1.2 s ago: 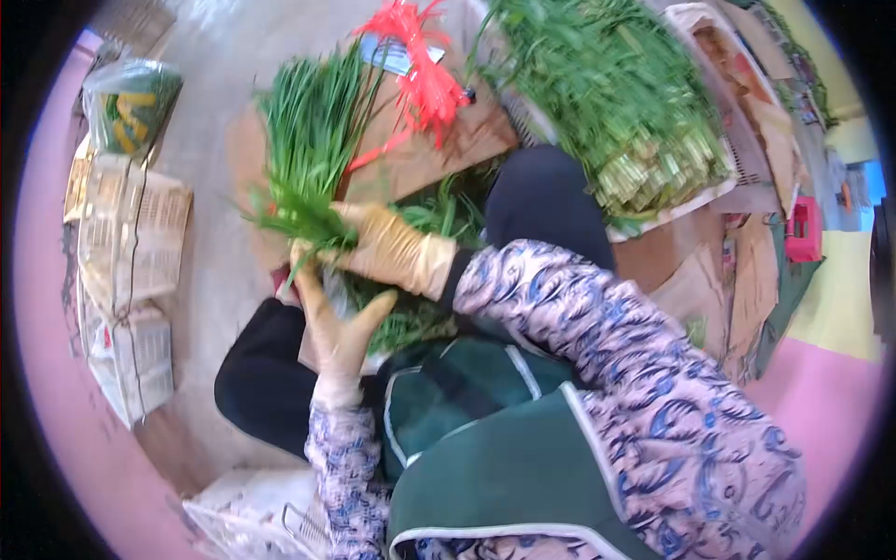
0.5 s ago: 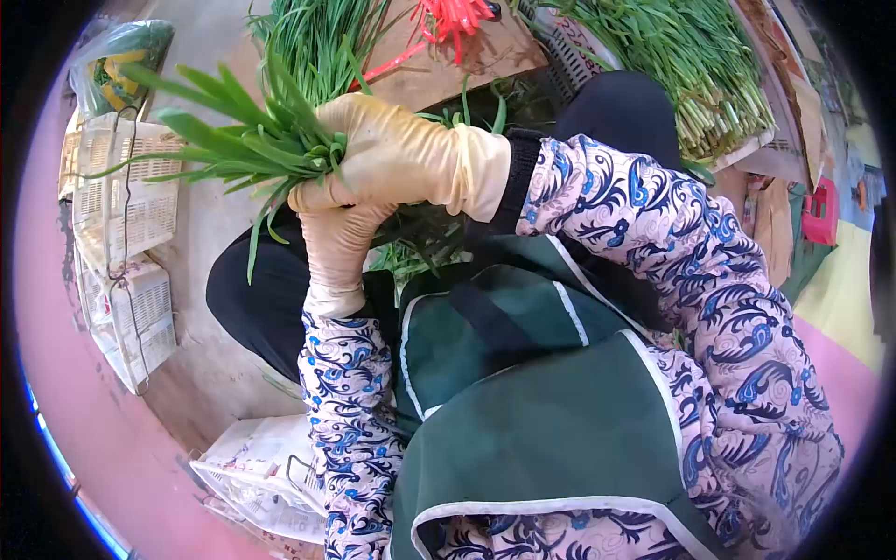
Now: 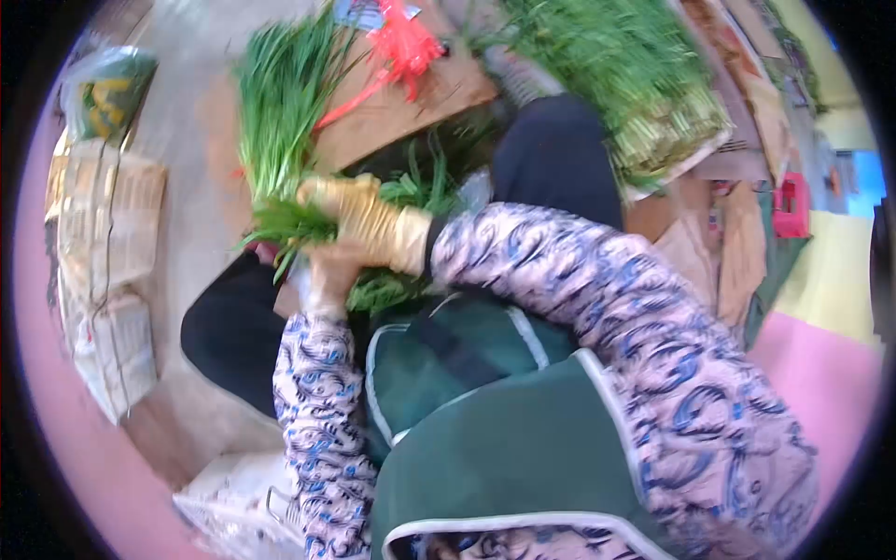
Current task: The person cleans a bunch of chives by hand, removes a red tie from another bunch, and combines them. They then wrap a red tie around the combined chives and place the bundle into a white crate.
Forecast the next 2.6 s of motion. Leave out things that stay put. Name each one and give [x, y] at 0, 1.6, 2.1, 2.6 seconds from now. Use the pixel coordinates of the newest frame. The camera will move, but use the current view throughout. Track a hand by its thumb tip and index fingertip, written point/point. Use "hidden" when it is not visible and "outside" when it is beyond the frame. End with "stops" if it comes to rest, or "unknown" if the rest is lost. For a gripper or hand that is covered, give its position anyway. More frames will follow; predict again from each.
bunch of green chives: [291, 224] [188, 210] [178, 183] [150, 160]
right hand: [301, 244]/[297, 210] [422, 230]/[420, 218] [397, 84]/[349, 97] [368, 219]/[347, 226]

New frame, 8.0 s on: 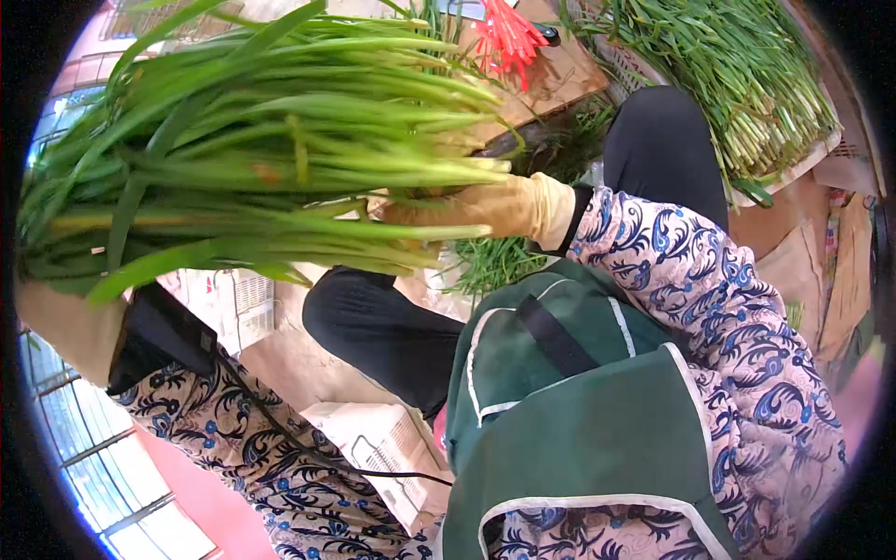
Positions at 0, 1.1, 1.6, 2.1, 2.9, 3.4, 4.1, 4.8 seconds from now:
bunch of green chives: hidden hidden hidden [232, 210] [201, 248] hidden hidden hidden
right hand: [420, 231]/[378, 210] [414, 240]/[389, 219] [486, 253]/[467, 227] [386, 142]/[362, 132] [510, 241]/[509, 217] [415, 85]/[370, 83] [463, 251]/[444, 238] [401, 142]/[360, 133]

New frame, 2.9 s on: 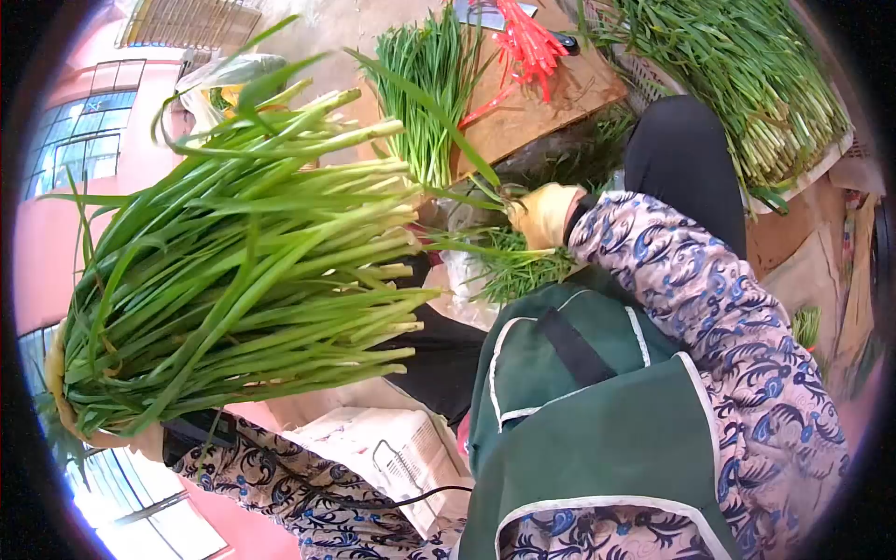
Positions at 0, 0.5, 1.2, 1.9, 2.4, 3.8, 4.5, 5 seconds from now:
right hand: [534, 250]/[532, 226] [440, 115]/[392, 107] [490, 264]/[470, 250] [431, 179]/[388, 166] [458, 152]/[419, 144] [524, 203]/[524, 202] [502, 233]/[504, 233] [489, 238]/[503, 232]

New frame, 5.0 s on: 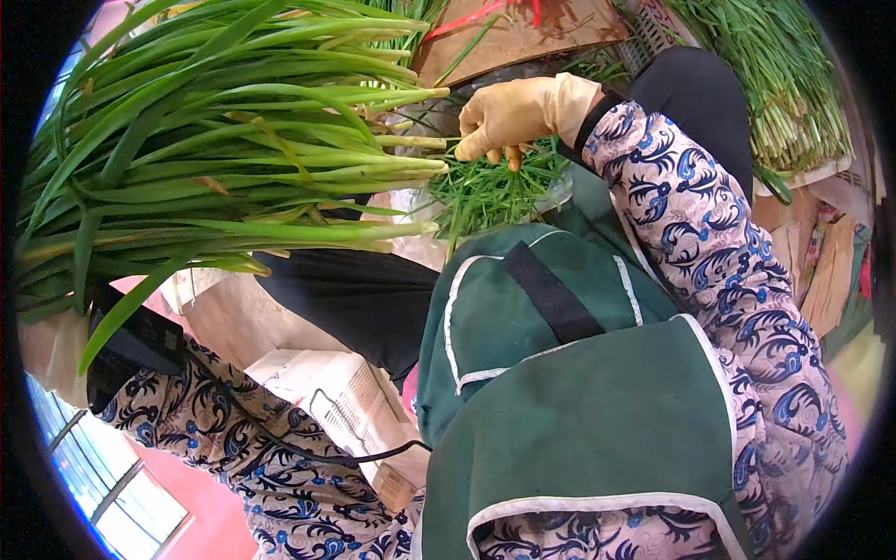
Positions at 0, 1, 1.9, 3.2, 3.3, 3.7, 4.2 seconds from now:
right hand: [462, 156]/[477, 154] [465, 79]/[477, 76] outside outside outside outside outside

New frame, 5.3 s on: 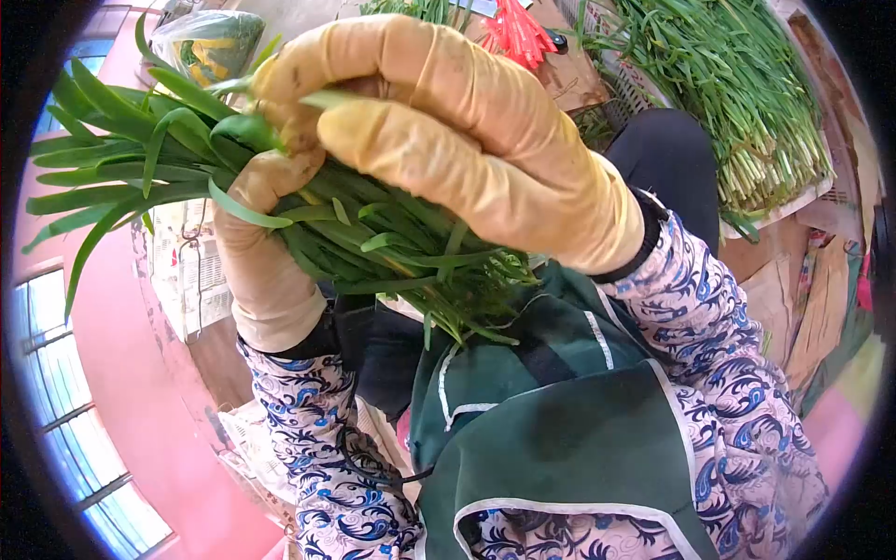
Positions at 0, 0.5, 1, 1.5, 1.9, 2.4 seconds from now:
bunch of green chives: [315, 210] [300, 234] [296, 238] [288, 225] [291, 220] [302, 218]
left hand: [269, 167]/[277, 123] [198, 221]/[190, 175] [154, 255]/[151, 209] [129, 258]/[126, 217] [125, 235]/[127, 190] [131, 216]/[146, 163]
right hand: [363, 121]/[318, 85] [429, 110]/[369, 123] [451, 125]/[412, 133] [465, 108]/[431, 110] [454, 126]/[443, 128] [459, 151]/[459, 157]

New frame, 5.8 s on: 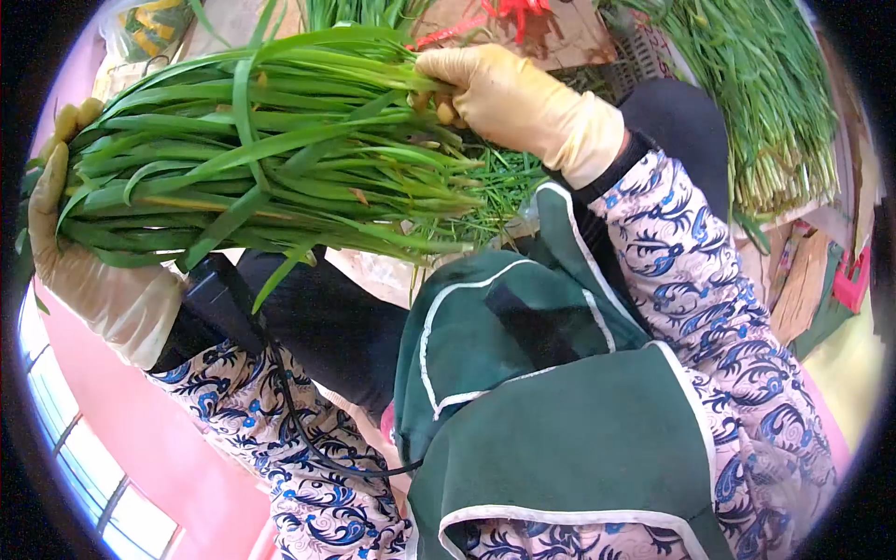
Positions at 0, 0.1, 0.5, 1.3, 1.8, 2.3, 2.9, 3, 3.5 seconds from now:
bunch of green chives: [259, 154] [242, 155] [177, 198] [198, 193] [252, 231] [305, 227] [297, 225] [303, 252] [271, 273]
right hand: [439, 110]/[412, 96] [428, 103]/[403, 92] [412, 106]/[363, 102] [516, 104]/[506, 80] [510, 275]/[469, 215] [577, 190]/[474, 130] [723, 202]/[489, 172] [687, 234]/[489, 200] [572, 235]/[493, 238]

